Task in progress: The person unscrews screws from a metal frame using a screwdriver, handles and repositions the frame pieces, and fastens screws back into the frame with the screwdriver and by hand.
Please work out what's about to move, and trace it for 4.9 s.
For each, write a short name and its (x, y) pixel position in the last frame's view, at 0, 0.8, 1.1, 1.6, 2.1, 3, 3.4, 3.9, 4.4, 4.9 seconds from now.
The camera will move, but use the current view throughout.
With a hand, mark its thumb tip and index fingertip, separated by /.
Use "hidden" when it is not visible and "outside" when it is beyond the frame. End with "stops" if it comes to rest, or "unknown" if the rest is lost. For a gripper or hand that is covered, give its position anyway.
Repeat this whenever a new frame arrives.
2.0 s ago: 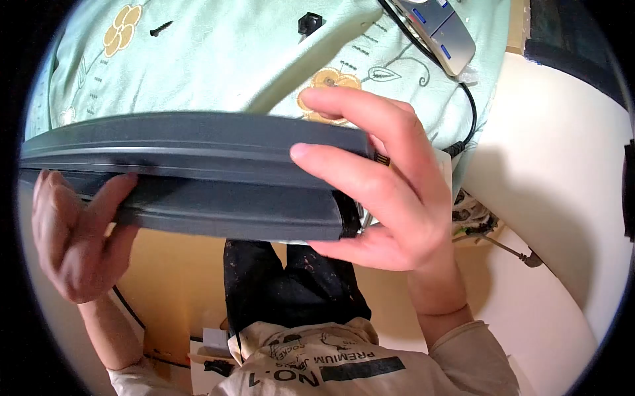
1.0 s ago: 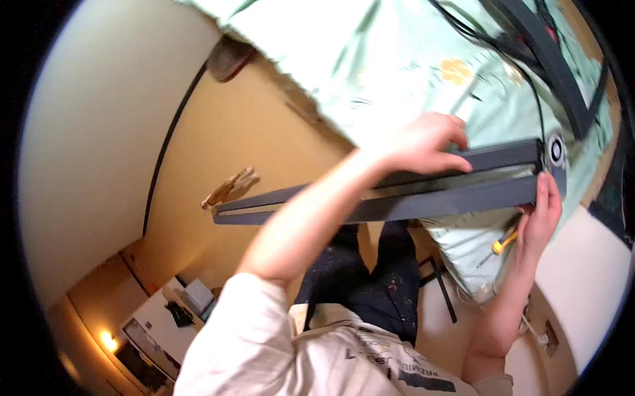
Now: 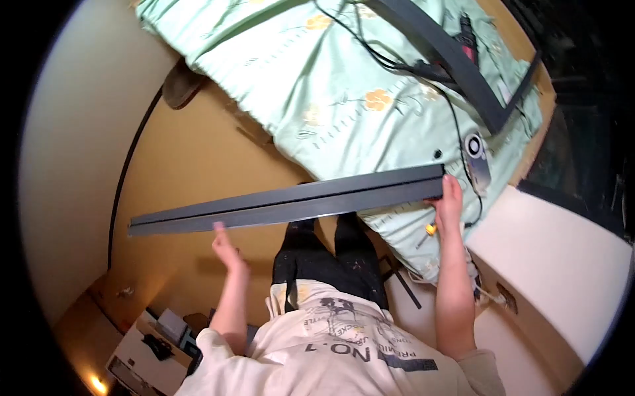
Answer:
long dark gray metal frame rail: (298, 202) (308, 247) (297, 275) (300, 287) (296, 293) (310, 277) (296, 252) (281, 196) (265, 104) (270, 93)
left hand: (226, 223)/(231, 233) (160, 207)/(172, 196) (160, 205)/(171, 194) (165, 210)/(174, 200) (168, 217)/(176, 206) (157, 216)/(167, 202) (161, 208)/(174, 196) (193, 138)/(205, 136) (218, 51)/(229, 54) (226, 45)/(230, 66)
right hand: (448, 177)/(441, 174) (464, 335)/(485, 303) (443, 395)/(479, 357) outside/(468, 375) outside/(454, 393) (446, 383)/(477, 358) (471, 294)/(473, 287) (458, 279)/(455, 278) (433, 235)/(424, 238) (427, 215)/(419, 217)

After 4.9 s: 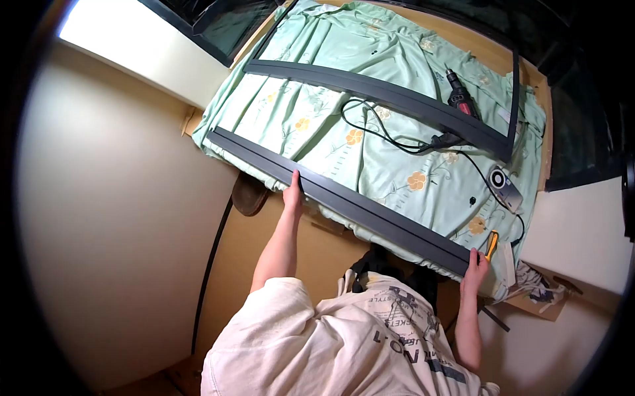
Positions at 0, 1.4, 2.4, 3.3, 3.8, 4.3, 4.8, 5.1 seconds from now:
long dark gray metal frame rail: (339, 199) (372, 220) (372, 220) (374, 224) (377, 225) (385, 231) (394, 233) (398, 233)
small silver screw: hidden hidden (474, 270) (475, 257) (472, 252) (470, 248) stops
left hand: (295, 171)/(302, 185) (430, 271)/(434, 270) (459, 263)/(464, 267) (458, 255)/(461, 237) (455, 258)/(457, 239) (457, 256)/(457, 237) stops
right hand: (475, 249)/(470, 253) (473, 271)/(476, 265) (476, 273)/(480, 269) (475, 261)/(479, 254) (473, 257)/(477, 251) (472, 251)/(474, 247) stops

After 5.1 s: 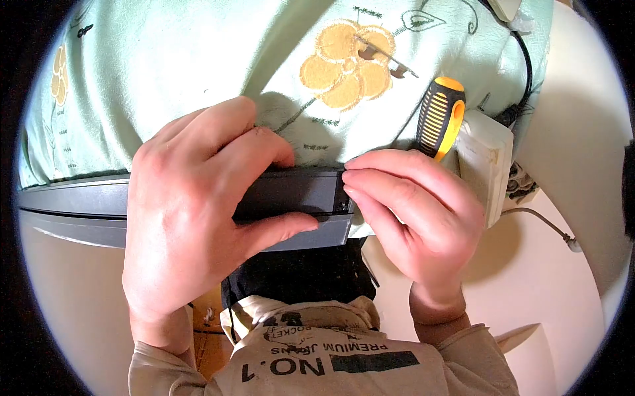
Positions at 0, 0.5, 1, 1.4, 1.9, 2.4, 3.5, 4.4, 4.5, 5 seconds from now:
long dark gray metal frame rail: (119, 211) (117, 211) (117, 211) (117, 212) (117, 212) (152, 209) stops
yellow and black screwdriver: (439, 123) (439, 123) (439, 123) (439, 123) (439, 123) (439, 123) (529, 339) (516, 374) (522, 365) (519, 340)
small silver screw: (343, 180) (345, 183) (342, 189) (346, 181) (348, 175) hidden (376, 327) (367, 302) (366, 297) (359, 282)
left hand: (300, 228)/(264, 162) (299, 227)/(265, 162) (298, 229)/(264, 164) (300, 230)/(263, 163) (305, 232)/(275, 159) (321, 285)/(341, 276) (342, 333)/(354, 322) (358, 311)/(371, 293) (359, 306)/(371, 288) (354, 300)/(370, 263)
right hand: (361, 192)/(364, 177) (358, 191)/(365, 181) (356, 193)/(361, 182) (357, 192)/(365, 176) (357, 189)/(369, 175) (376, 285)/(379, 262) (492, 373)/(578, 277) (468, 391)/(576, 333) (515, 387)/(589, 317) unknown

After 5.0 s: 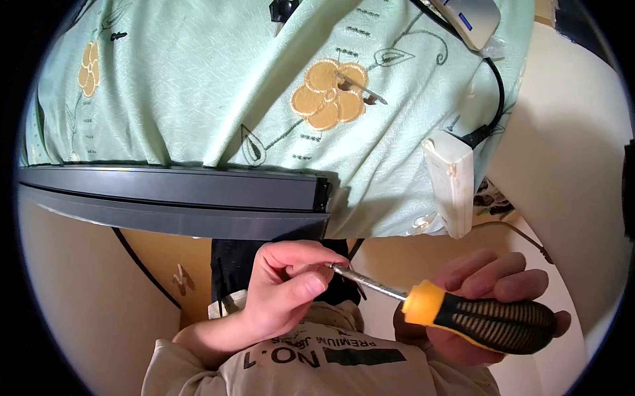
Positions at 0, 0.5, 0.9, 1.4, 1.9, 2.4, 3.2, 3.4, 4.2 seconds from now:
long dark gray metal frame rail: (167, 201) (167, 201) (202, 227) (264, 236) (306, 233) (219, 205) (188, 192) (190, 197) (180, 197)
yellow and black screwdriver: (456, 314) (467, 252) (462, 252) (449, 247) (436, 239) (427, 225) (388, 230) (374, 228) (475, 249)
small silver screw: (329, 265) (362, 221) (361, 229) (347, 224) (338, 212) (331, 187) (319, 179) (317, 187) (350, 233)
left hand: (324, 278)/(340, 251) (308, 225)/(315, 209) (333, 182)/(332, 171) (330, 164)/(331, 159) (339, 179)/(345, 164) (268, 215)/(271, 164) (248, 239)/(215, 184) (247, 238)/(218, 186) (329, 252)/(321, 205)
right hand: (479, 371)/(564, 317) (492, 323)/(566, 273) (486, 315)/(558, 265) (484, 312)/(559, 260) (475, 313)/(560, 253) (472, 306)/(564, 242) (412, 324)/(548, 291) (405, 300)/(539, 279) (546, 312)/(595, 231)

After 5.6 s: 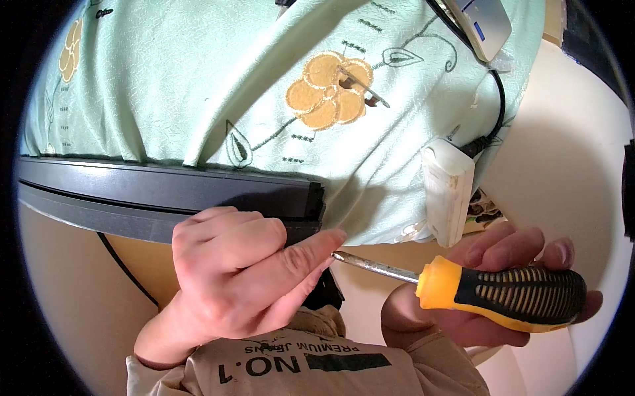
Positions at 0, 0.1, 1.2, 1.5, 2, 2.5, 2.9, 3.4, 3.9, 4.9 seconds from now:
long dark gray metal frame rail: (159, 201) (159, 201) (72, 190) (88, 189) (94, 188) (88, 188) (87, 192) (78, 198) hidden hidden
yellow and black screwdriver: (474, 290) (472, 277) (436, 257) (422, 277) (412, 277) (398, 281) (390, 283) (370, 302) (349, 312) (354, 310)
small silver screw: (332, 254) (329, 246) (304, 204) (313, 206) (315, 198) (306, 199) (303, 199) (287, 205) (270, 210) (272, 212)
left hand: (303, 264)/(327, 233) (305, 258)/(325, 227) (239, 214)/(221, 177) (270, 231)/(246, 167) (274, 229)/(251, 168) (271, 229)/(248, 167) (268, 229)/(244, 165) (259, 229)/(238, 164) unknown
right hand: (540, 329)/(592, 267) (534, 331)/(588, 270) (479, 347)/(550, 278) (453, 348)/(521, 299) (419, 355)/(488, 315) (401, 358)/(472, 322) (390, 377)/(457, 345) outside/(455, 381) outside outside

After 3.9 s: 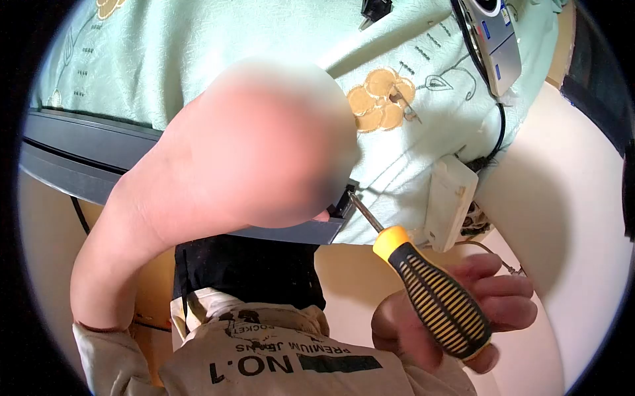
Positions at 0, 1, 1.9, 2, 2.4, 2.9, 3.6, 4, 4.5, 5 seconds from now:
long dark gray metal frame rail: hidden hidden (99, 161) (97, 159) (100, 160) (104, 159) (108, 158) (109, 156) (108, 156) (113, 158)
yellow and black screwdriver: (419, 277) (419, 277) (418, 279) (425, 275) (419, 277) (421, 272) (432, 261) stops
right hand: (423, 353)/(479, 332) (404, 373)/(489, 356) (406, 371)/(495, 362) (400, 372)/(490, 368) (413, 359)/(508, 361) (454, 376)/(495, 293) (456, 354)/(543, 289) (460, 350)/(522, 305) (424, 360)/(516, 303) (430, 331)/(511, 273)

